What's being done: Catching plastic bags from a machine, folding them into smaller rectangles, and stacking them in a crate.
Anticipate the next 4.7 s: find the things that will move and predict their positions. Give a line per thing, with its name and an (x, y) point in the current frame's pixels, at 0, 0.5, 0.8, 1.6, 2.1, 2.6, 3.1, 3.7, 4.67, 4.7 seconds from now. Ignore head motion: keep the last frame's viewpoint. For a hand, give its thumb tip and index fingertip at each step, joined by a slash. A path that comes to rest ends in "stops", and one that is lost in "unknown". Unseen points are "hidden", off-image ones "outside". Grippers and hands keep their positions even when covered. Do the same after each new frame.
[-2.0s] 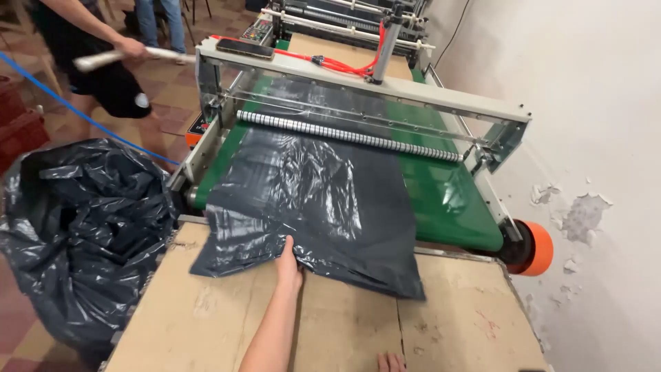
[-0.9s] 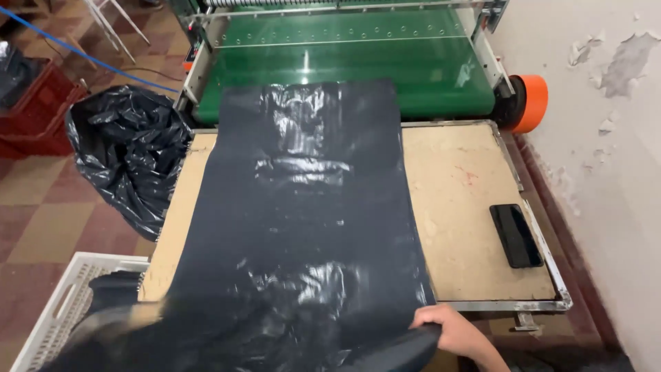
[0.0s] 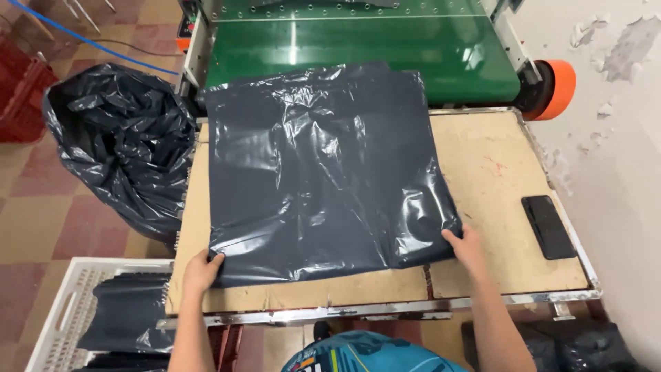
batch of black plastic bags: (325, 176) (337, 181) (337, 197) (334, 182) (335, 178) (337, 212) (335, 218) (338, 224) stops
left hand: (224, 255)/(214, 254) (229, 262)/(214, 263) (220, 278)/(211, 279) (327, 168)/(317, 147) (333, 163)/(329, 149) (277, 173)/(263, 178) (223, 181)/(223, 181) (263, 156)/(261, 154) (247, 270)/(256, 263) (246, 270)/(255, 262)
right hand: (439, 230)/(452, 229) (459, 257)/(464, 251) (468, 271)/(477, 269) (392, 141)/(402, 124) (414, 116)/(424, 112) (438, 174)/(439, 168) (437, 183)/(437, 175) (420, 150)/(418, 145) (449, 253)/(446, 252) (449, 252)/(447, 252)

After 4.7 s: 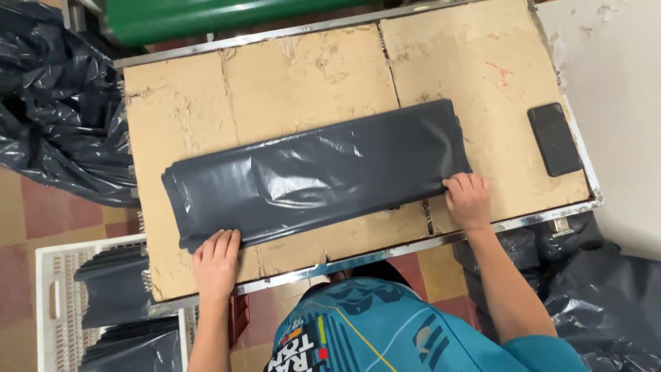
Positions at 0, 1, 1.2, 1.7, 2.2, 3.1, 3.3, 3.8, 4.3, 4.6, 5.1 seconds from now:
batch of black plastic bags: (320, 176) (325, 177) (326, 179) (325, 173) (332, 187) (387, 171) (390, 181) (390, 190) (396, 180) (401, 180) (346, 292)
left hand: (229, 241)/(237, 231) (266, 211)/(228, 193) (317, 175)/(304, 145) (231, 197)/(197, 178) (272, 265)/(275, 265) (320, 189)/(312, 199) (333, 196)/(321, 201) (379, 126)/(391, 99) (383, 122)/(373, 103) (395, 104)/(388, 97) (327, 270)/(316, 257)
right hand: (449, 181)/(447, 181) (378, 172)/(396, 140) (316, 165)/(320, 135) (408, 131)/(433, 107) (299, 256)/(295, 224) (393, 227)/(389, 227) (407, 234)/(408, 230) (431, 157)/(441, 125) (443, 146)/(451, 141) (425, 139)/(435, 102) (356, 218)/(352, 203)

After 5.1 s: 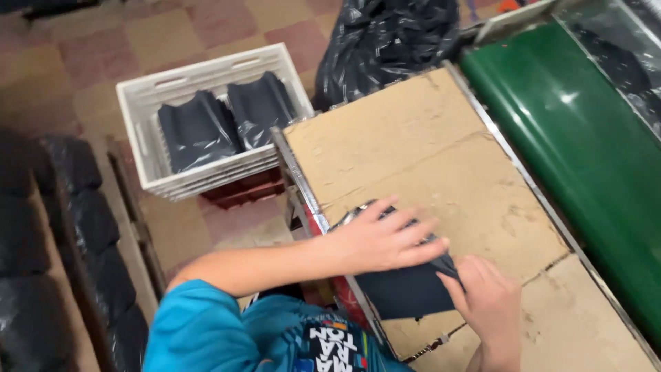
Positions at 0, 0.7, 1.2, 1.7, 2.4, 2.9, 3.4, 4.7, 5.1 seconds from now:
batch of black plastic bags: (403, 277) (152, 55) (184, 117) (175, 106) (183, 117) (185, 120) (186, 126) hidden hidden
left hand: (414, 256)/(438, 240) (107, 21)/(92, 21) (176, 98)/(170, 101) (182, 116)/(183, 97) (179, 163)/(186, 134) (185, 167)/(189, 141) (212, 175)/(199, 163) (374, 221)/(388, 203) (376, 203)/(388, 194)
right hand: (442, 273)/(453, 266) (207, 106)/(216, 99) (221, 151)/(230, 148) (189, 118)/(182, 109) (218, 150)/(193, 125) (209, 148)/(198, 135) (255, 128)/(262, 103) (425, 277)/(456, 277) (419, 278)/(451, 275)

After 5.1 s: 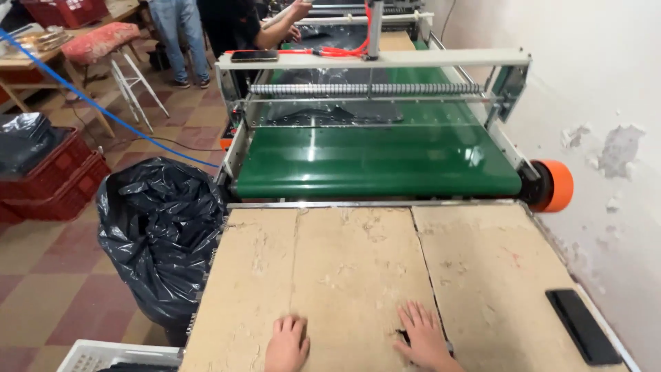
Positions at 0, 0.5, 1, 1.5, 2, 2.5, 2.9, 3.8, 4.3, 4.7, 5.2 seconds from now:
batch of black plastic bags: (336, 93) (336, 93) (336, 93) (336, 93) (336, 93) (336, 93) (329, 148) (320, 267) (325, 232) (343, 248) (339, 247)
left hand: (308, 338)/(306, 320) (304, 337)/(304, 324) (309, 336)/(307, 323) (312, 312)/(303, 325) (311, 299)/(301, 314) (324, 211)/(323, 217) (299, 200)/(308, 200) (229, 228)/(229, 222) (270, 174)/(261, 160) (227, 317)/(219, 330) (230, 326)/(212, 331)
right hand: (392, 341)/(400, 309) (393, 350)/(397, 319) (387, 356)/(396, 320) (386, 322)/(396, 303) (370, 295)/(381, 273) (371, 294)/(381, 275) (372, 296)/(382, 275) (492, 304)/(472, 315) (473, 249)/(478, 238) (463, 314)/(471, 325) (463, 318)/(468, 317)

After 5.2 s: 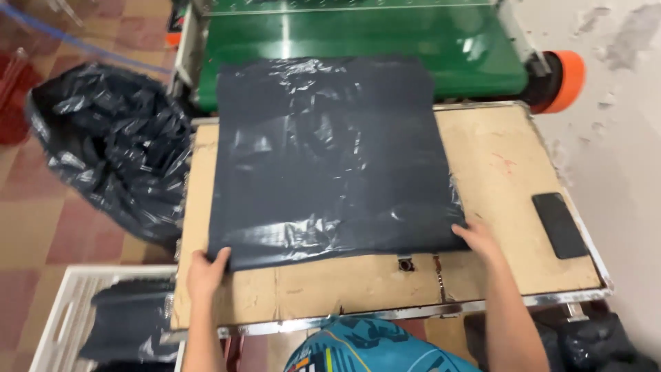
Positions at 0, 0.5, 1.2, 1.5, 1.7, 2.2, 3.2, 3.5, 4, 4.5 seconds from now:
batch of black plastic bags: (330, 165) (289, 199) (304, 186) (354, 178) (373, 182) (352, 194) (342, 122) (350, 115) (362, 78) (356, 116)
left hand: (225, 252)/(208, 257) (237, 251)/(213, 252) (227, 285)/(217, 288) (211, 291)/(209, 297) (211, 296)/(210, 305) (217, 307)/(212, 310) (322, 195)/(312, 173) (322, 194)/(312, 171) (318, 182)/(311, 162) (273, 180)/(259, 185)
right hand: (455, 226)/(458, 224) (456, 225)/(460, 216) (461, 253)/(465, 244) (468, 251)/(467, 251) (474, 257)/(473, 256) (474, 277)/(468, 276) (340, 207)/(339, 179) (399, 128)/(418, 115) (412, 116)/(431, 97) (438, 164)/(441, 161)

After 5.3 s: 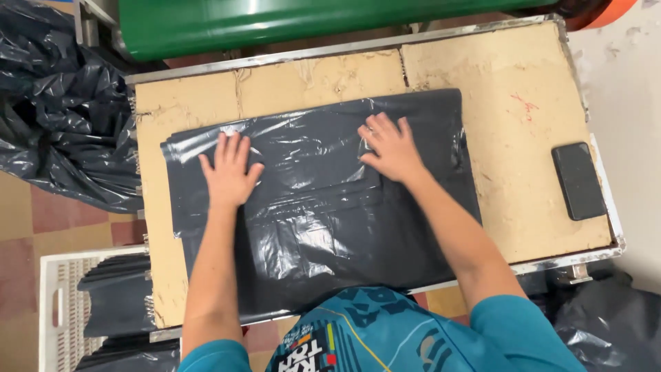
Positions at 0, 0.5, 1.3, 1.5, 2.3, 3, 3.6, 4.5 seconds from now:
batch of black plastic bags: (322, 202) (324, 203) (324, 221) (322, 227) (326, 227) (328, 225) (391, 208) (392, 212)
left hand: (258, 165)/(246, 139) (202, 130)/(197, 121) (235, 292)/(229, 285) (293, 265)/(281, 248) (320, 219)/(304, 188) (269, 296)/(268, 290) (307, 201)/(320, 217) (384, 170)/(370, 155)
right hand: (365, 152)/(364, 125) (413, 94)/(413, 84) (449, 249)/(447, 240) (367, 248)/(374, 229) (333, 203)/(338, 173) (304, 297)/(292, 258) (386, 274)/(371, 256) (447, 244)/(457, 228)

